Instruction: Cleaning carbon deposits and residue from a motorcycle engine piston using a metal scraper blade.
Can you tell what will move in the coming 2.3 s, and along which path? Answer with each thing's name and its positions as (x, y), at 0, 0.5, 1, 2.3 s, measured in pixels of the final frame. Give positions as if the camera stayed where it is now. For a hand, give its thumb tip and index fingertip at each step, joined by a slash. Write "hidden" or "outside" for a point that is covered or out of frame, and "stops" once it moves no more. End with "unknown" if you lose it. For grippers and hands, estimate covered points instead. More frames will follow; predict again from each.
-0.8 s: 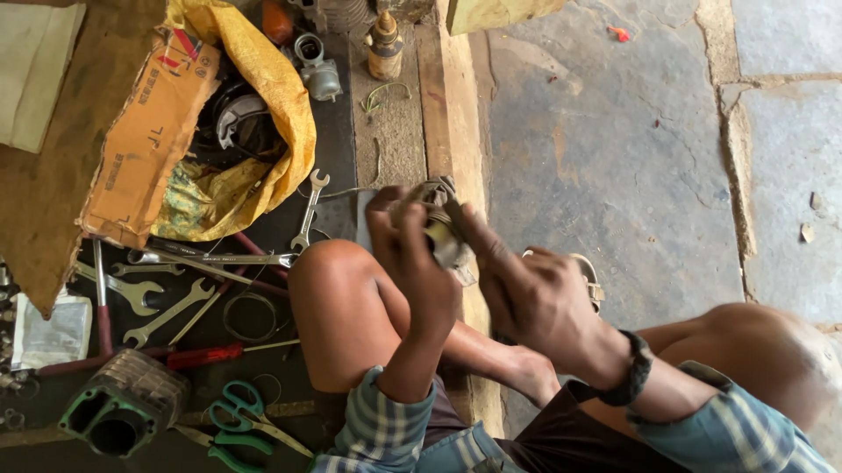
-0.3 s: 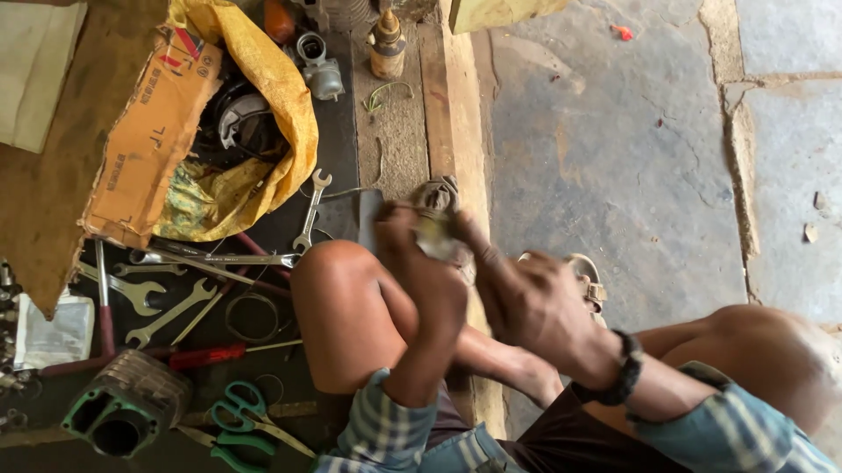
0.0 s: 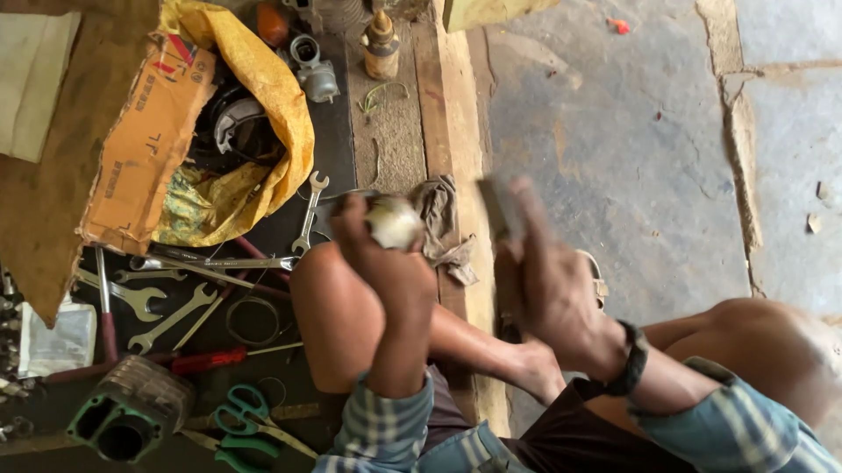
metal engine piston: (392, 223) (442, 277) (468, 261) (520, 414)
flat metal scraper blade: (497, 210) (523, 178) (555, 137) (447, 270)
dirty brown rag: (441, 223) (441, 223) (499, 220) (440, 236)
left hand: (368, 211)/(379, 206) (408, 232)/(414, 212) (483, 250)/(447, 165) (435, 365)/(502, 338)
right hand: (500, 243)/(510, 193) (464, 282)/(461, 276) (544, 187)/(524, 179) (486, 286)/(460, 257)

